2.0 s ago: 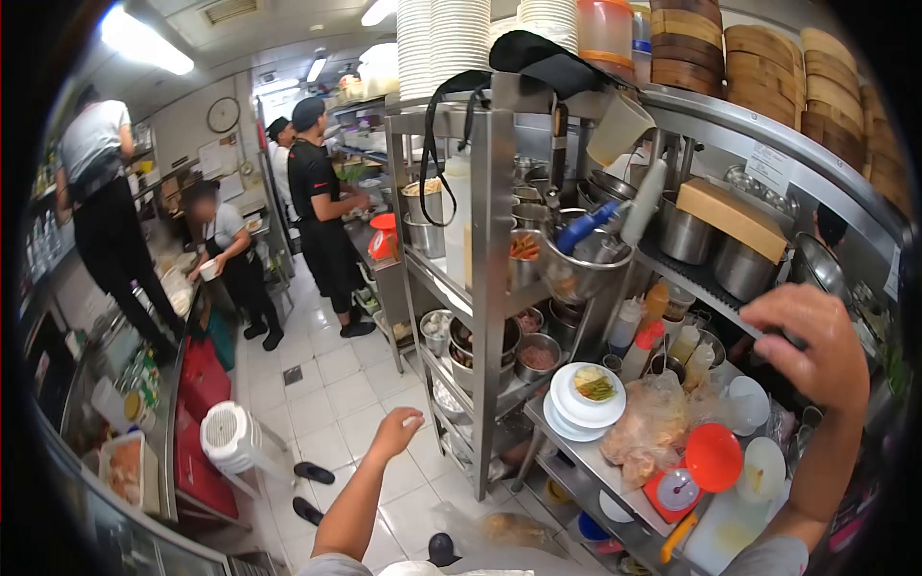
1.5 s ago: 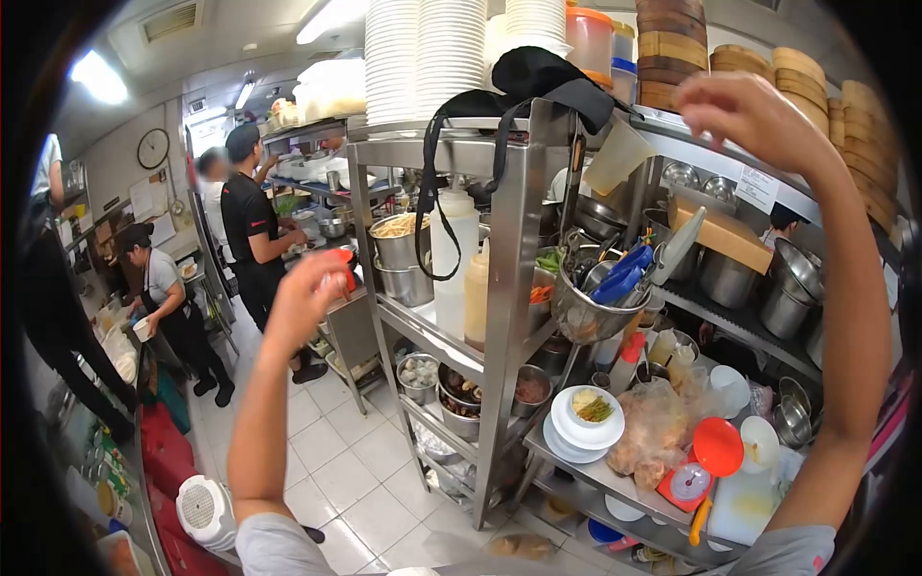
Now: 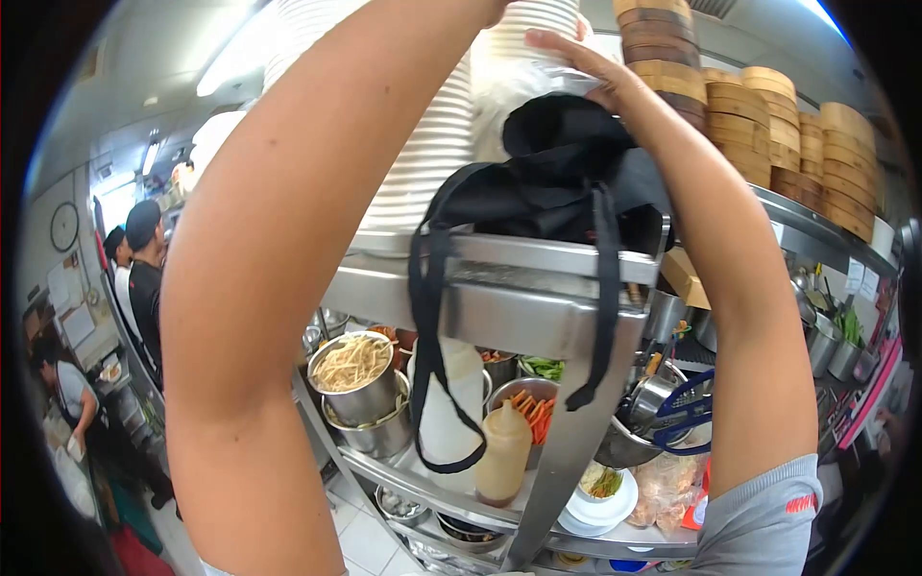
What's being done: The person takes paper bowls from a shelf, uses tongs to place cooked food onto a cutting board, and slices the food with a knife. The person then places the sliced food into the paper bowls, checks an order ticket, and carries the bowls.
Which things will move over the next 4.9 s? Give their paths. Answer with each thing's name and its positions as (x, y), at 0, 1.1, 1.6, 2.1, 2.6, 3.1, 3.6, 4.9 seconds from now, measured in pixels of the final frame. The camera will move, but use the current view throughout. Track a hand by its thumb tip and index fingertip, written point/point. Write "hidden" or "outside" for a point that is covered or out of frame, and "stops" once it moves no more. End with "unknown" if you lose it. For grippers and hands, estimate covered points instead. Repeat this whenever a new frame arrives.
white paper bowl: hidden hidden hidden (662, 85) (629, 93) (769, 325) (788, 475) (769, 495)

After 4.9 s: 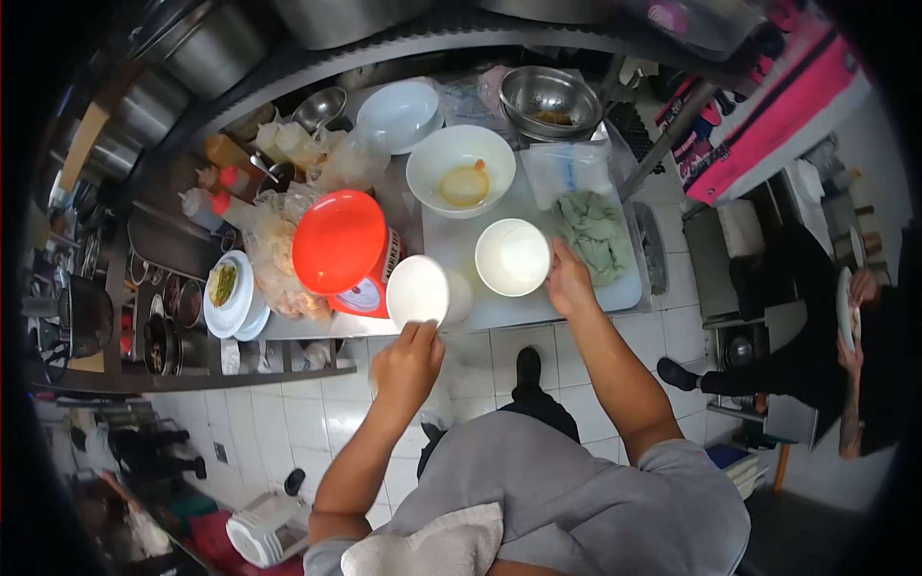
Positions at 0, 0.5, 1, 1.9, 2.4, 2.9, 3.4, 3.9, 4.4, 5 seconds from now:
white paper bowl: (513, 258) (526, 217) (531, 212) (531, 212) (531, 212) (531, 212) (531, 212) (529, 189) (422, 212) (428, 244)
white paper bowl: (419, 292) (434, 243) (436, 248) (436, 248) (436, 248) (436, 248) (436, 248) (436, 248) (436, 248) hidden
steel colander: (550, 101) (550, 101) (550, 101) (550, 101) (546, 101) (472, 221) (488, 304) (473, 356) (467, 359) (524, 291)
metal tongs: hidden hidden hidden hidden (629, 182) (618, 196) (603, 214) (595, 212) (485, 226) (583, 267)
golden fried roll: hidden hidden hidden (581, 113) (551, 157) (493, 241) (506, 330) (488, 382) (475, 388) (535, 323)
golden fried roll: hidden hidden hidden (586, 104) (542, 148) (472, 224) (472, 307) (457, 355) (449, 355) (485, 299)
left hand: (428, 332)/(428, 326) (440, 278)/(440, 261) (456, 329)/(456, 307) (497, 108)/(481, 111) (504, 60)/(496, 61) (379, 230)/(353, 200) (410, 337)/(384, 311) (412, 400)/(389, 382) (410, 402)/(390, 384) (486, 296)/(472, 277)
right hand: (555, 234)/(545, 232) (546, 233)/(555, 218) (608, 128)/(612, 120) (627, 88)/(618, 80) (644, 220)/(626, 223) (632, 279)/(622, 251) (641, 226)/(634, 206) (627, 203)/(629, 198) (507, 207)/(504, 201) (615, 267)/(603, 252)

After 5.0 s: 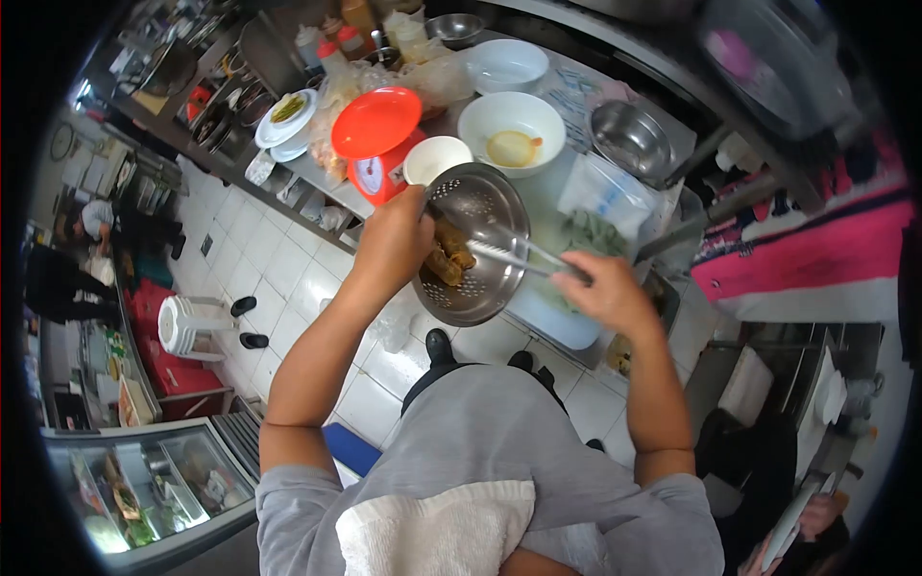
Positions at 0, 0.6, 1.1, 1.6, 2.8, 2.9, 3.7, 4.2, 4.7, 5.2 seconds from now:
steel colander: (468, 243) (502, 154) (578, 115) (638, 130) stops
metal tongs: (527, 258) (581, 281) (614, 296) (612, 340) (605, 247) (625, 217) hidden hidden hidden (689, 204)
knife with an orange handle: (410, 202) (410, 202) (410, 202) (410, 202) (410, 202) (410, 202) (410, 202) (407, 201) (401, 221) (518, 340)
golden fried roll: (442, 264) (498, 237) stops
golden fried roll: (455, 243) (537, 231) stops
left hand: (421, 214)/(423, 194) (572, 172)/(573, 159) (536, 65)/(522, 49) (600, 94)/(585, 99) (475, 268)/(475, 249) (472, 277)/(472, 260) (410, 267)/(411, 253) (393, 222)/(380, 202) (374, 268)/(373, 247) (448, 191)/(451, 174)
right hand: (554, 278)/(561, 262) (556, 285)/(568, 267) (622, 321)/(634, 304) (616, 371)/(629, 352) (606, 273)/(594, 273) (627, 240)/(605, 225) (738, 163)/(710, 142) (405, 240)/(401, 238) (388, 228)/(403, 223) (550, 410)/(545, 374)

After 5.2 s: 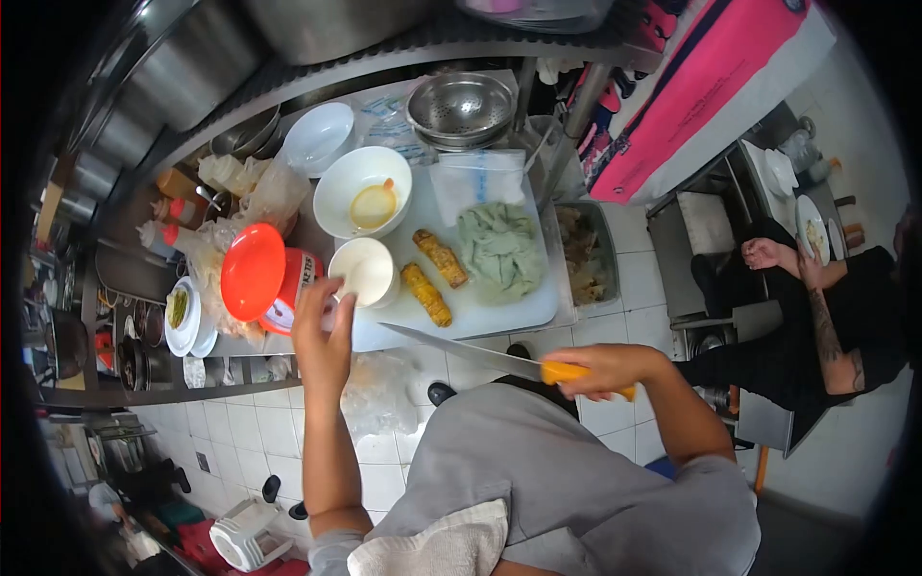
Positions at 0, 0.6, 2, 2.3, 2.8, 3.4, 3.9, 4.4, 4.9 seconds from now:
metal tongs: (545, 144) hidden (359, 363) (389, 351) (364, 347) (383, 332) (421, 343) (423, 348) (387, 337)
knife with an orange handle: (497, 359) (609, 341) (429, 365) (446, 372) (487, 399) (582, 376) (516, 334) (476, 318) (551, 341)
left hand: (349, 293)/(340, 277) (562, 103)/(558, 111) (347, 389)/(329, 366) (372, 377)/(362, 351) (352, 377)/(338, 344) (364, 361)/(365, 328) (409, 368)/(399, 341) (411, 370)/(402, 349) (377, 364)/(366, 325)
right hand: (566, 388)/(539, 363) (639, 384)/(624, 358) (474, 410)/(477, 380) (494, 416)/(495, 384) (530, 436)/(526, 406) (606, 430)/(609, 398) (552, 365)/(544, 335) (530, 344)/(515, 320) (586, 382)/(596, 361)

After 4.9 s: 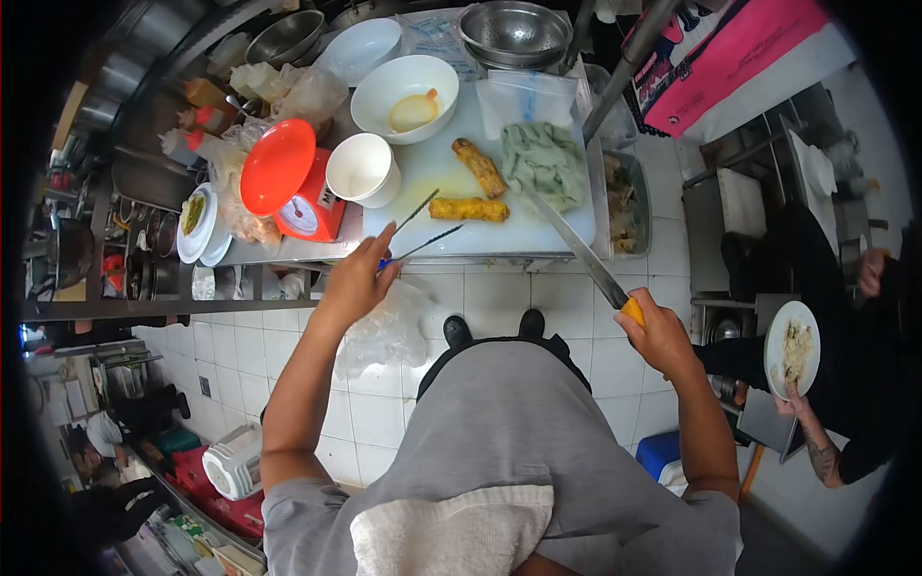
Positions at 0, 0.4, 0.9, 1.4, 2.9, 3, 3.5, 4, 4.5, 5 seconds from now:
metal tongs: (415, 235) (431, 233) (430, 223) (441, 222) (445, 220) (446, 219) (447, 219) (447, 220) (434, 220) (439, 217)
knife with an orange handle: (591, 262) (568, 272) (532, 237) (525, 234) (552, 252) (535, 239) (511, 220) (521, 230) (552, 259) (512, 227)
left hand: (399, 264)/(393, 221) (419, 241)/(422, 208) (417, 236)/(424, 213) (414, 236)/(425, 214) (422, 231)/(431, 209) (424, 231)/(432, 209) (425, 231)/(432, 210) (426, 234)/(431, 210) (419, 235)/(420, 205) (420, 232)/(427, 209)
right hand: (620, 316)/(632, 296) (599, 320)/(622, 306) (569, 283)/(587, 268) (558, 280)/(576, 265) (590, 297)/(607, 284) (573, 285)/(589, 272) (548, 266)/(565, 250) (552, 274)/(571, 257) (584, 310)/(607, 296) (539, 269)/(560, 254)

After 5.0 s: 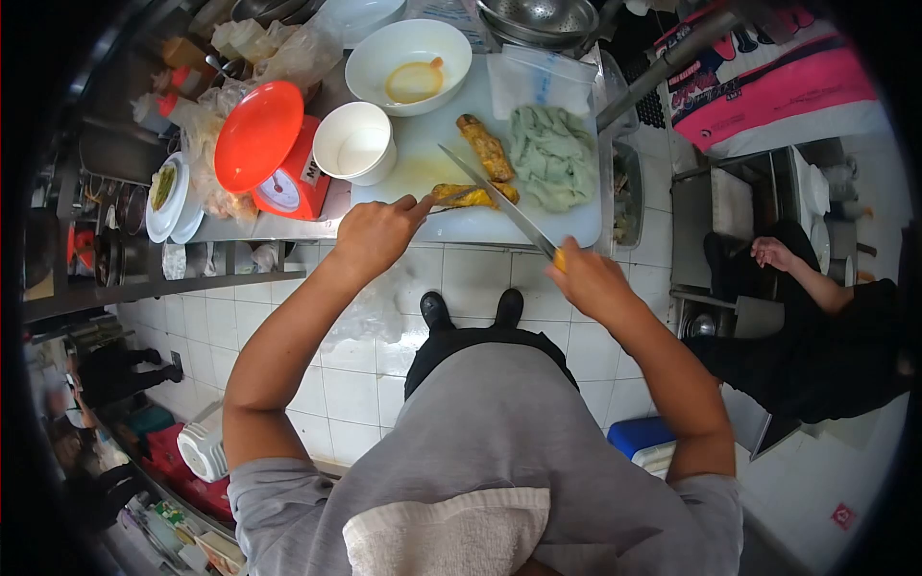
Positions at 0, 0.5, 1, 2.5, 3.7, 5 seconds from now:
metal tongs: (441, 203) (442, 203) (441, 205) (428, 209) (414, 214) (410, 214)
knife with an orange handle: (519, 219) (513, 215) (519, 221) (516, 223) (480, 205) (498, 217)
left hand: (419, 218)/(428, 192) (406, 217)/(429, 190) (417, 224)/(428, 198) (404, 220)/(410, 200) (392, 231)/(398, 207) (391, 230)/(394, 204)
right hand: (546, 267)/(568, 252) (546, 264)/(565, 250) (552, 273)/(571, 256) (553, 270)/(571, 255) (511, 250)/(530, 235) (531, 273)/(556, 255)

